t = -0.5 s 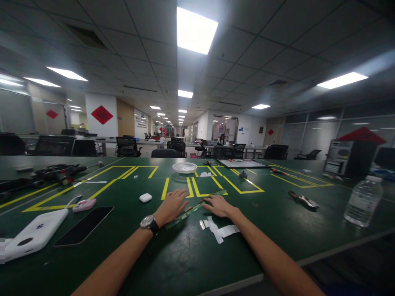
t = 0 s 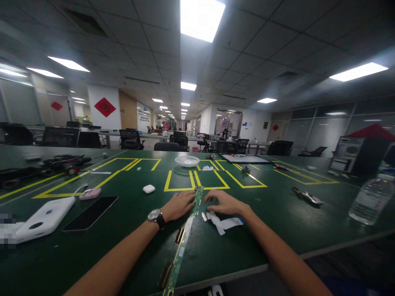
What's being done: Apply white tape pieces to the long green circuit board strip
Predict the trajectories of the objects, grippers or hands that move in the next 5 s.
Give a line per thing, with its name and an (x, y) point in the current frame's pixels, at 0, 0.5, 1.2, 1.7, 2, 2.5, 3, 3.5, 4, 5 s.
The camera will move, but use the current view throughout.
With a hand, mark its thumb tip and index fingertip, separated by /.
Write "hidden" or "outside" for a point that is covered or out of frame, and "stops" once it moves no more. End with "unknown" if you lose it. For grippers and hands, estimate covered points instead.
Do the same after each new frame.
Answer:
long green circuit board strip: (185, 237) (193, 243) (195, 243) (194, 244) (190, 243) (190, 241) (186, 234) (209, 190) (212, 190) (206, 190)
white taped ribbon cable with blue tip: (223, 224) (222, 226) (220, 223) (218, 222) (219, 221) (218, 221) (217, 218) (236, 207) (236, 205) (211, 223)
left hand: (194, 205)/(198, 199) (197, 215)/(199, 208) (198, 217)/(200, 207) (197, 216)/(200, 207) (196, 216)/(201, 208) (195, 217)/(202, 209) (185, 191)/(186, 191) (187, 203)/(189, 199) (189, 201)/(191, 197) (188, 200)/(190, 195)
right hand: (207, 211)/(203, 204) (208, 219)/(203, 213) (206, 211)/(205, 208) (204, 210)/(204, 209) (204, 210)/(203, 211) (203, 211)/(203, 211) (204, 205)/(196, 201) (229, 190)/(231, 192) (235, 190)/(236, 194) (221, 189)/(219, 187)

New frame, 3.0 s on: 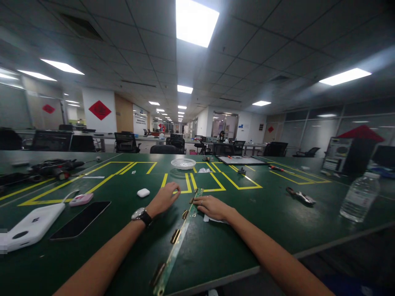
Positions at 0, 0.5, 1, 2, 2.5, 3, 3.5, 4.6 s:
long green circuit board strip: (181, 237) (204, 192) (207, 192) (201, 192) (175, 224) (180, 244) (183, 244) (179, 236)
white taped ribbon cable with blue tip: (213, 220) (232, 208) (232, 206) (207, 225) (207, 225) (208, 229) (207, 223) (207, 221)
left hand: (180, 193)/(181, 194) (183, 205)/(185, 201) (184, 203)/(186, 199) (183, 202)/(185, 197) (182, 200)/(186, 196) (185, 210)/(188, 204) (188, 213)/(189, 205) (188, 213)/(192, 204)
right hand: (199, 207)/(192, 203) (225, 192)/(227, 193) (231, 191)/(231, 195) (216, 191)/(215, 188) (192, 207)/(187, 205) (194, 222)/(190, 220) (193, 211)/(193, 210) (191, 210)/(191, 210)

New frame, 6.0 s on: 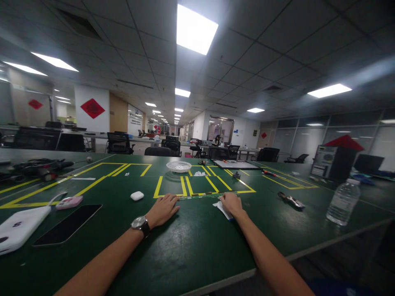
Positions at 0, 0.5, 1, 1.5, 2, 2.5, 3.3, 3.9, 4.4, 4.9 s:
long green circuit board strip: (201, 196) (201, 196) (197, 195) (182, 241) (185, 246) (185, 247) (179, 247) (177, 227) (203, 192) (200, 194)
white taped ribbon cable with blue tip: (223, 210) (214, 222) (212, 225) (212, 225) (208, 226) (202, 224) (202, 222) (204, 214) (220, 207) (221, 210)
left hand: (179, 206)/(180, 201) (179, 208)/(180, 202) (180, 207)/(181, 202) (182, 208)/(185, 202) (186, 218)/(186, 207) (187, 218)/(187, 207) (185, 219)/(189, 208) (179, 197)/(180, 188) (180, 204)/(182, 196) (181, 209)/(183, 201)
right hand: (223, 195)/(223, 198) (207, 214)/(203, 218) (207, 196)/(209, 192) (190, 221)/(182, 216) (197, 215)/(193, 214) (192, 212)/(191, 210) (191, 213)/(190, 213) (197, 204)/(191, 203) (218, 195)/(223, 195) (218, 194)/(222, 192)

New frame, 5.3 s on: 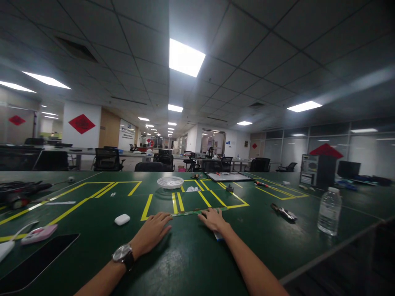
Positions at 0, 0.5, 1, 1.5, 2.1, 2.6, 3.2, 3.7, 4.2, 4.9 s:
long green circuit board strip: (188, 213) (160, 255) (158, 257) (160, 267) (169, 270) (171, 266) (166, 269) (164, 265) (165, 256) (192, 215)
white taped ribbon cable with blue tip: (217, 235) (209, 232) (202, 230) (202, 233) (203, 236) (198, 240) (197, 238) (197, 237) (200, 238) (213, 229)
left hand: (170, 226)/(174, 219) (174, 237)/(180, 227) (169, 236)/(179, 225) (175, 235)/(179, 227) (180, 235)/(182, 227) (180, 235)/(182, 227) (179, 236)/(183, 226) (178, 236)/(183, 227) (168, 224)/(175, 220) (170, 230)/(173, 225)
right hand: (198, 214)/(201, 214) (198, 217)/(199, 213) (202, 221)/(200, 218) (198, 222)/(197, 219) (194, 225)/(191, 226) (185, 226)/(186, 226) (184, 227)/(185, 227) (185, 228)/(184, 228) (188, 225)/(180, 224) (209, 212)/(211, 213)

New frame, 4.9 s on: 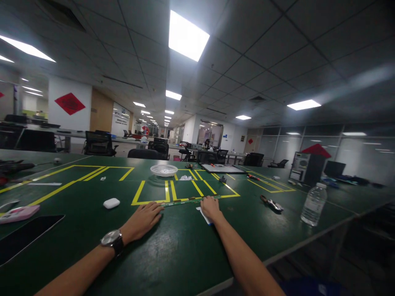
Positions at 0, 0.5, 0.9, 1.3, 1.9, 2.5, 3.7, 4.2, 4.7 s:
long green circuit board strip: (184, 201) (183, 200) (183, 200) (183, 200) (168, 209) (162, 247) (157, 253) (154, 253) (154, 245)
white taped ribbon cable with blue tip: (204, 215) (206, 214) (202, 214) (193, 233) (191, 230) (193, 234) (183, 227) (185, 223) (185, 224)
left hand: (161, 214)/(165, 209) (161, 213)/(164, 208) (161, 214)/(164, 210) (161, 214)/(164, 210) (160, 205)/(163, 201) (162, 219)/(165, 211) (163, 227)/(168, 215) (161, 228)/(169, 216) (161, 215)/(167, 205)
right hand: (201, 200)/(203, 201) (203, 196)/(203, 196) (204, 208)/(202, 209) (188, 217)/(182, 221) (179, 204)/(178, 204) (177, 227)/(173, 220) (174, 215)/(172, 215) (172, 215)/(171, 215) (172, 211)/(165, 212)

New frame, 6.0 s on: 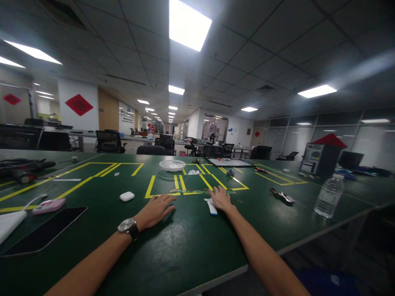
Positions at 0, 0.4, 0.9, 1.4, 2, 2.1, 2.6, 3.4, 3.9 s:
long green circuit board strip: (194, 192) (193, 193) (193, 193) (184, 196) (154, 246) (153, 247) (158, 254) (156, 254) (157, 248)
white taped ribbon cable with blue tip: (212, 206) (205, 213) (196, 223) (196, 223) (188, 222) (187, 223) (198, 230) (195, 228) (195, 226)
left hand: (174, 207)/(177, 200) (174, 207)/(176, 200) (171, 208)/(176, 197) (169, 198)/(174, 193) (168, 209)/(172, 205) (168, 209)/(172, 205) (169, 216)/(175, 210) (171, 217)/(180, 211) (171, 218)/(180, 208)
right hand: (209, 190)/(214, 189) (199, 206)/(200, 207) (193, 199)/(192, 202) (187, 199)/(187, 198) (180, 228)/(172, 219) (182, 226)/(175, 220) (183, 222)/(179, 217) (179, 217)/(180, 216) (179, 217)/(179, 217)

